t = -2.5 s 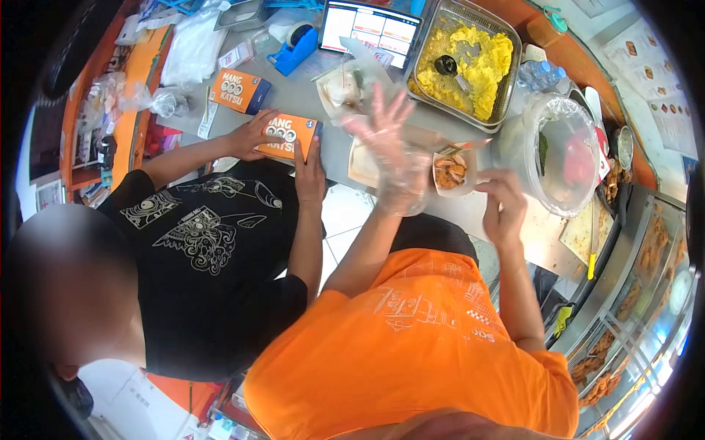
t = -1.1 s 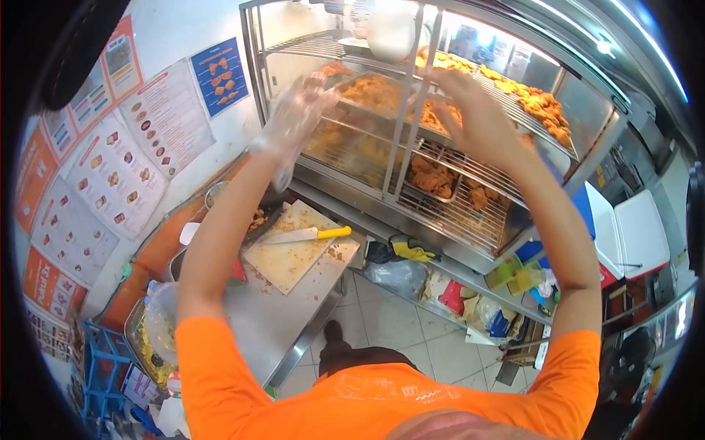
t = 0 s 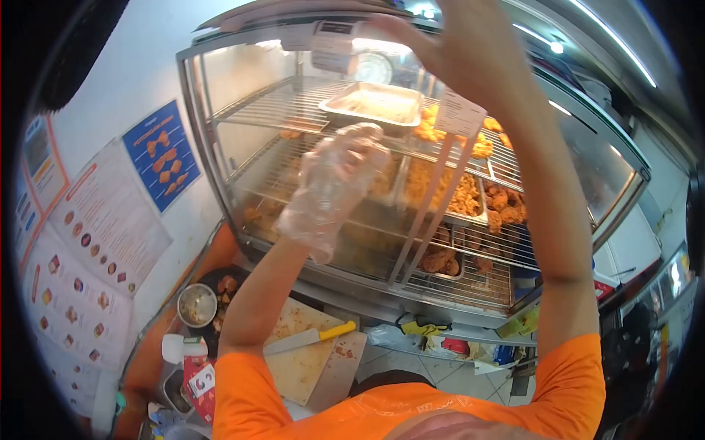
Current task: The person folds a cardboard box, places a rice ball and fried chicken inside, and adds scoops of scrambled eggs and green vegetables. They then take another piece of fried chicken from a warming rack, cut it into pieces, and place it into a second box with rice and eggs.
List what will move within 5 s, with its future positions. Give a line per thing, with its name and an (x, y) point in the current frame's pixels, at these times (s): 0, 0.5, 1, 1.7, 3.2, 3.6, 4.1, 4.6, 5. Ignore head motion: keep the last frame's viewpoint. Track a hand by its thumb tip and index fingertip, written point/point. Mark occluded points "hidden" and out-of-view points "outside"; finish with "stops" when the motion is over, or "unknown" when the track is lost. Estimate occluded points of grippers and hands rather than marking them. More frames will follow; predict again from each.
red cardboard meal box: hidden hidden hidden hidden (459, 328) (458, 330) (458, 334) (452, 382) (425, 375)
left hand: (389, 157)/(382, 135) (311, 138)/(305, 116) (263, 73)/(267, 64) (341, 268)/(336, 237) outside outside (417, 416)/(416, 416) (443, 390)/(442, 388) (432, 372)/(429, 366)
right hand: (394, 18)/outside outside (357, 35)/(329, 25) (444, 180)/(429, 156) (463, 333)/(469, 332) (468, 335)/(475, 333) (474, 339)/(469, 337) (470, 387)/(469, 386) (470, 370)/(468, 368)

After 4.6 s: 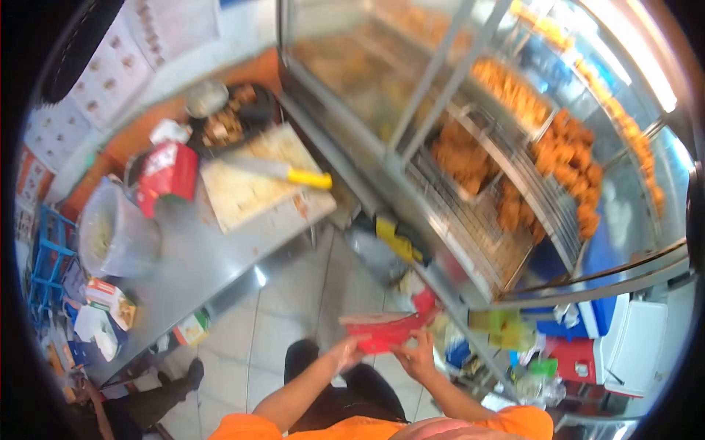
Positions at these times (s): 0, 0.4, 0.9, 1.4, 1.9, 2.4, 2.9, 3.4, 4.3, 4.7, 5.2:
red cardboard meal box: (383, 329) (343, 266) (296, 172) (299, 164) (312, 174) (341, 217) (342, 293) (385, 250) (410, 212) (371, 236) (398, 247)
left hand: (369, 332)/(371, 329) (348, 262)/(354, 254) (325, 202)/(330, 193) (322, 184)/(325, 186) (335, 192)/(339, 193) (332, 247)/(341, 244) (320, 313)/(334, 262) (309, 240)/(331, 239) (396, 249)/(395, 221) (391, 244)/(399, 230) (383, 281)/(402, 266)
right hand: (395, 349)/(394, 346) (401, 312)/(402, 309) (329, 238)/(347, 195) (330, 245)/(336, 203) (349, 248)/(344, 211) (356, 254)/(384, 229) (354, 298)/(353, 277) (458, 276)/(466, 246) (393, 294)/(424, 272) (382, 294)/(401, 264) (378, 290)/(403, 283)

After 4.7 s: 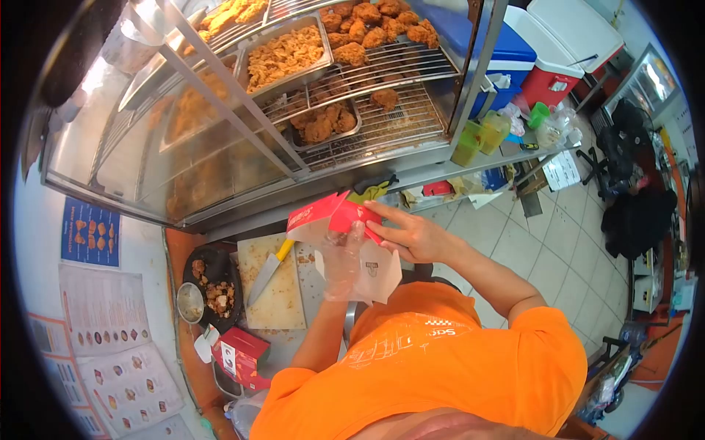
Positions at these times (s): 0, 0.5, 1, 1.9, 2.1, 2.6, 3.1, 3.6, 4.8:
red cardboard meal box: (344, 233) (358, 216) (375, 223) (397, 92) (393, 94) (420, 150) (435, 180) (458, 172) (350, 178)
wrapped white rice ball: hidden hidden hidden outside outside (451, 164) (440, 193) (471, 178) hidden
fried chicken piece: hidden hidden hidden hidden hidden hidden (364, 28) (370, 19) (381, 179)
left hand: (355, 221)/(349, 210) (379, 235)/(374, 218) (391, 258)/(384, 215) (421, 151)/(429, 136) (406, 142)/(415, 127) (411, 199)/(422, 188) (401, 206)/(412, 200) (378, 15)/(361, 5) (388, 198)/(386, 176)
right hand: (385, 242)/(369, 223) (383, 241)/(385, 223) (414, 238)/(408, 222) outside outside (469, 166)/(440, 153) (470, 155)/(457, 147) (491, 159)/(476, 148) (392, 165)/(382, 159)

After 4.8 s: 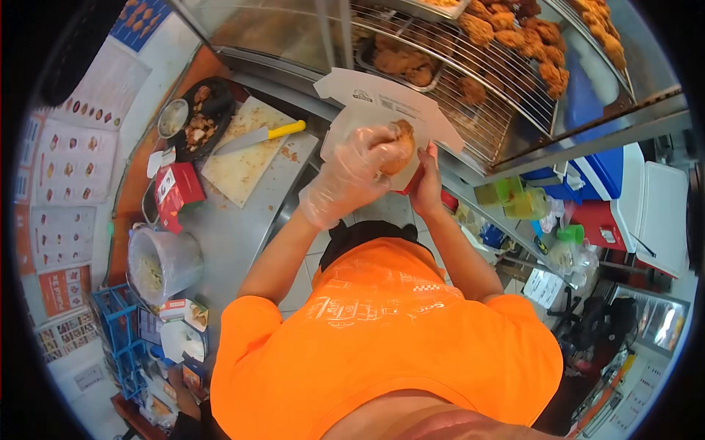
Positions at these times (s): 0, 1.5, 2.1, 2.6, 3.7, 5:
red cardboard meal box: (380, 123) (229, 231) (225, 272) (209, 280) stops
wrapped white rice ball: hidden (233, 243) (228, 275) (214, 278) stops
fried chicken piece: (399, 147) (237, 216) (225, 259) (208, 269) stops
white paper receipt: hidden hidden (189, 215) (202, 249) stops
small clear plastic bag: hidden hidden hidden hidden (152, 353) (137, 301)
left hand: (387, 168)/(401, 149) (217, 266)/(224, 250) (222, 294)/(218, 295) (192, 333)/(203, 331) (147, 354)/(147, 352) (138, 304)/(145, 303)
right hand: (422, 146)/(419, 133) outside (206, 215)/(204, 211) (136, 231)/(137, 230) (137, 334)/(134, 332) (141, 303)/(144, 300)

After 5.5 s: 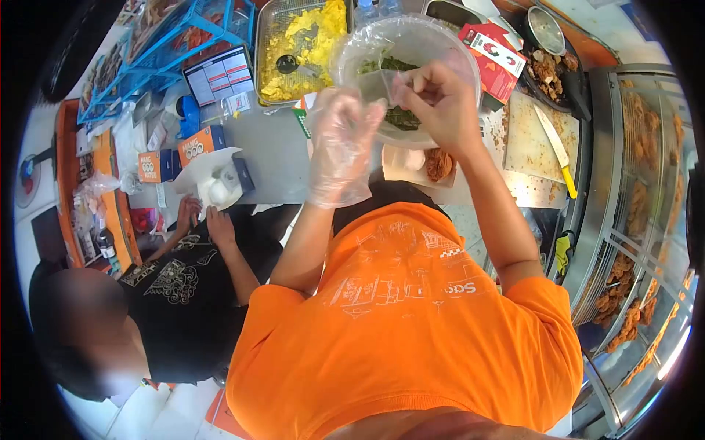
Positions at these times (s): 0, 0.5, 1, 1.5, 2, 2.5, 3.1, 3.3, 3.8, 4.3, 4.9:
small clear plastic bag: (380, 88) (373, 66) (342, 57) (343, 59) (344, 55) (337, 56) (382, 60) (398, 63) (395, 61) (377, 73) (449, 137)
long black spoon: hidden hidden hidden hidden (398, 61) (414, 58) (453, 53) (450, 58) (452, 69) (405, 90) (405, 90)
left hand: (379, 106)/(363, 112) (394, 78)/(379, 47) (372, 55)/(359, 41) (372, 57)/(359, 44) (369, 53)/(359, 40) (368, 53)/(356, 40) (406, 65)/(394, 46) (416, 62)/(405, 44) (414, 61)/(400, 36) (395, 76)/(373, 27) (444, 118)/(447, 118)
right hand: (408, 88)/(414, 90) (380, 73)/(380, 67) (413, 81)/(413, 78) (415, 70)/(416, 70) (393, 65)/(401, 67) (398, 49)/(395, 59) (469, 30)/(456, 38) (436, 43)/(440, 45) (431, 53)/(429, 44) (429, 55)/(426, 50) (472, 127)/(474, 140)

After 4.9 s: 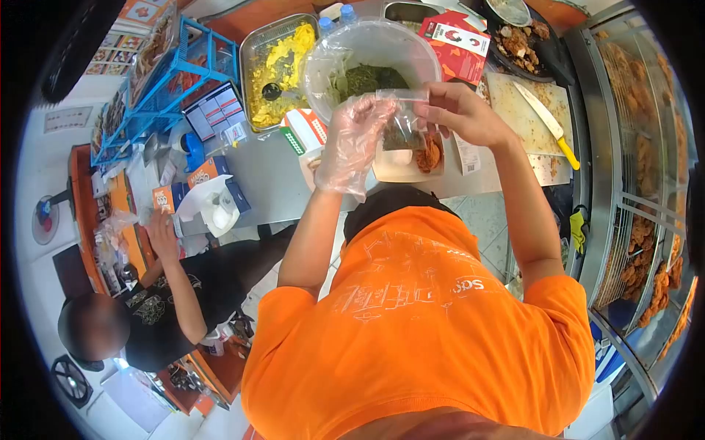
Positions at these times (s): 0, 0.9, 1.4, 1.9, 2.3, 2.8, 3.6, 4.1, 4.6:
white paper receipt: (468, 154) (468, 154) (449, 129) (427, 144) (417, 136) hidden hidden hidden hidden
small clear plastic bag: (401, 121) (394, 154) hidden hidden hidden hidden hidden hidden hidden
black egg scoop: (271, 91) (271, 91) (271, 91) (271, 91) (271, 91) (271, 92) (289, 72) (271, 77) (273, 127)
small striped box of sliced chicken: (307, 141) (307, 141) (307, 141) (307, 141) (309, 160) (248, 178) stops
left hand: (391, 104)/(396, 104) (401, 155)/(404, 146) (381, 161)/(372, 151) (366, 165)/(358, 158) (289, 179)/(280, 176) (227, 119)/(225, 119) (290, 85)/(292, 84) (282, 84)/(278, 80) (294, 142)/(282, 119)
right hand: (420, 106)/(427, 118) (467, 135)/(473, 133) (455, 137)/(455, 116) (436, 145)/(432, 138) (400, 133)/(405, 112) (277, 93)/(287, 91) (296, 76)/(307, 73) (278, 77)/(282, 87) (298, 135)/(307, 143)

